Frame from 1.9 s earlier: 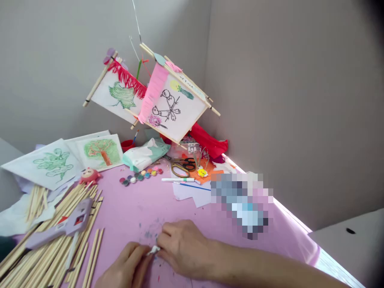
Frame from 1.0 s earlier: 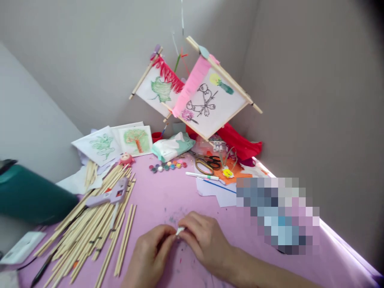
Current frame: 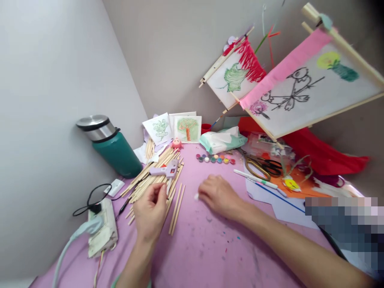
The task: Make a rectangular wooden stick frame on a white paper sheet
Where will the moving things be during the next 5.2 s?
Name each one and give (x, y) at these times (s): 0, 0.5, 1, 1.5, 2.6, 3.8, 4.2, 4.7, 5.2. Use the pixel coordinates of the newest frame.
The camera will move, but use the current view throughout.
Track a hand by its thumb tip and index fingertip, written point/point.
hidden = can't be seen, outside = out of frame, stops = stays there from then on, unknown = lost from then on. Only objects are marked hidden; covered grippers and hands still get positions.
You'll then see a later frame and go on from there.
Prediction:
small crumpled white tissue scrap: (197, 196) (222, 194) (228, 211) (230, 209) (232, 201) (229, 198) stops
small bunch of wooden sticks: (177, 209) (177, 209) (183, 200) (191, 191) (195, 196) (196, 190) (197, 189) (198, 189) (192, 188)
drawing of a tree with an orange trunk: (187, 129) (187, 129) (187, 129) (187, 129) (187, 129) (182, 117) (170, 123) (157, 129) (157, 130)
left hand: (166, 188)/(167, 187) (162, 218)/(162, 223) (178, 210)/(178, 211) (185, 200)/(187, 202) (199, 199)/(198, 203) (199, 196)/(204, 199) (199, 196)/(204, 198) (202, 195)/(205, 199) (197, 189)/(202, 196)
right hand: (211, 178)/(212, 179) (227, 194)/(228, 198) (235, 213)/(235, 215) (236, 210)/(235, 214) (238, 202)/(233, 196) (192, 107)/(193, 106) unknown

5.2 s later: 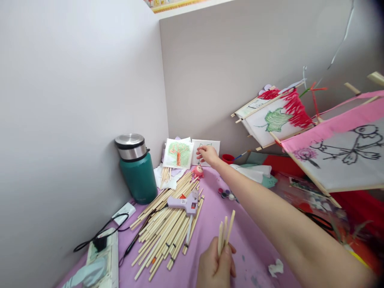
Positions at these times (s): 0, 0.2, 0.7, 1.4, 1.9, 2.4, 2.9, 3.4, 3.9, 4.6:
small bunch of wooden sticks: (224, 240) (225, 242) (227, 246) (257, 254) (285, 269) (272, 268) (271, 274) (262, 264) (264, 262) (260, 274)
left hand: (230, 243)/(233, 253) (231, 246)/(233, 247) (238, 255)/(234, 268) (271, 253)/(272, 260) (278, 276)/(282, 272) (269, 273)/outside (268, 274)/(269, 283) (261, 267)/(262, 282) outside (264, 256)/(265, 259)
right hand: (195, 150)/(195, 149) (196, 162)/(192, 162) (272, 271)/(270, 283) (283, 244)/(266, 235) (289, 273)/(284, 272) (273, 274)/(269, 275) (272, 275)/(264, 275) (267, 269)/(258, 273) (264, 265)/(261, 279) (254, 279)/outside

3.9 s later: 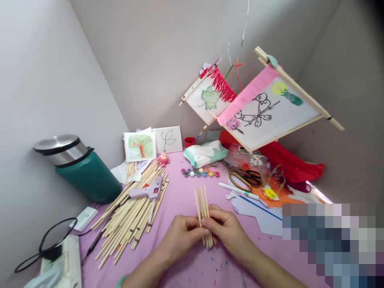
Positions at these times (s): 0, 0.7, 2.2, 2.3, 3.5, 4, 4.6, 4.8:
small bunch of wooden sticks: (204, 217) (200, 226) (202, 239) (202, 239) (195, 218) (190, 211) (181, 205) (183, 205)
left hand: (210, 232)/(217, 237) (200, 213)/(204, 214) (201, 214)/(205, 206) (201, 215)/(206, 206) (200, 223)/(208, 217) (199, 213)/(203, 214) (192, 204)/(186, 218) (195, 205)/(187, 218)
right hand: (201, 219)/(201, 229) (196, 232)/(201, 240) (196, 237)/(192, 246) (196, 238)/(192, 245) (199, 231)/(191, 227) (200, 231)/(194, 230) (205, 151)/(207, 148) (205, 154)/(207, 150)

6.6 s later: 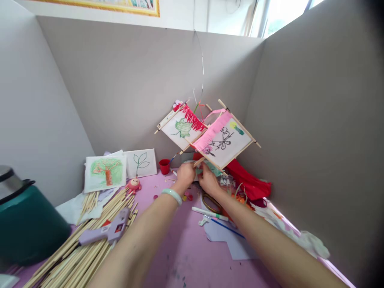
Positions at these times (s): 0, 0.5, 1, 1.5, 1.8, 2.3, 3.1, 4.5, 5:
small bunch of wooden sticks: (197, 164) (184, 170) (168, 170) (114, 202) (132, 246) (112, 261) (118, 275) (70, 267) (119, 261)
teal and white tissue pack: (211, 167) (207, 168) (203, 168) stops
white tissue sheet: (197, 171) (192, 170) (187, 170) (158, 234) outside (188, 251) (138, 239) outside outside
left hand: (199, 168)/(196, 166) (191, 175)/(189, 174) (177, 176)/(177, 180) (141, 207)/(140, 212) (154, 254)/(155, 260) (128, 266)/(128, 287) (120, 277)/outside (98, 266)/(90, 285) (135, 272)/(130, 271)
right hand: (200, 174)/(199, 164) (196, 168)/(199, 163) (195, 172)/(204, 163) (195, 183)/(195, 174) outside/(159, 273) (189, 241)/(184, 242) (154, 232)/(147, 230) outside outside

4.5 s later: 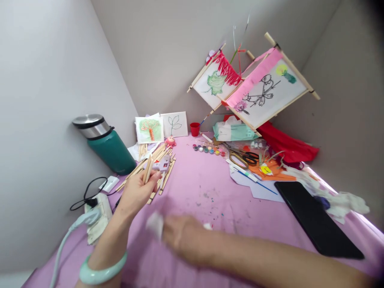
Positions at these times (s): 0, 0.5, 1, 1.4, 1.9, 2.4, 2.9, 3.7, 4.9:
small bunch of wooden sticks: (148, 171) (173, 174) (193, 191) (195, 198) (197, 192) (200, 194) (196, 189) (196, 203) (186, 186)
white tissue sheet: (160, 226) (160, 252) (268, 259) (280, 262) outside (296, 238) (268, 242) (266, 170) (290, 182)
left hand: (162, 174)/(158, 183) (184, 180)/(179, 182) (201, 197)/(196, 203) (203, 205)/(199, 207) (203, 200)/(200, 205) (206, 200)/(200, 206) (202, 195)/(198, 205) (206, 196)/(206, 201) (199, 190)/(195, 197)
right hand: (170, 239)/(169, 240) (179, 241)/(170, 241) (277, 238)/(259, 240) (300, 259)/(284, 263) (380, 260)/(358, 253) (307, 237)/(302, 240) (278, 236)/(273, 239) (200, 188)/(201, 195) (257, 154)/(266, 157)

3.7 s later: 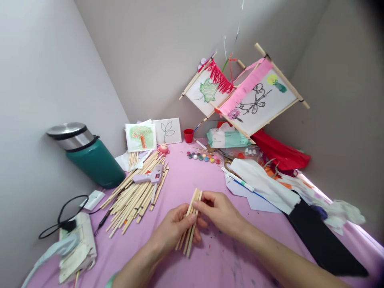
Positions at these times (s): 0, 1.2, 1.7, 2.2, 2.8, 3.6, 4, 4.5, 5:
small bunch of wooden sticks: (190, 222) (179, 202) (167, 195) (166, 192) (175, 196) (195, 266) (192, 233) (189, 229) (189, 232)
white tissue sheet: (263, 182) (289, 196) (194, 240) (199, 230) (204, 230) stops
left hand: (201, 214)/(201, 218) (193, 207)/(190, 214) (181, 202)/(175, 204) (176, 201)/(175, 198) (175, 208)/(175, 196) (184, 258)/(196, 256) (186, 242)/(193, 221) (183, 246)/(192, 216) (182, 256)/(192, 218)
right hand: (194, 203)/(196, 210) (253, 165)/(262, 168) (212, 208)/(216, 213) (220, 204)/(220, 209) (230, 223)/(227, 213) (238, 238)/(235, 233) (241, 261)/(236, 257) (221, 228)/(212, 203) (210, 236)/(213, 201)

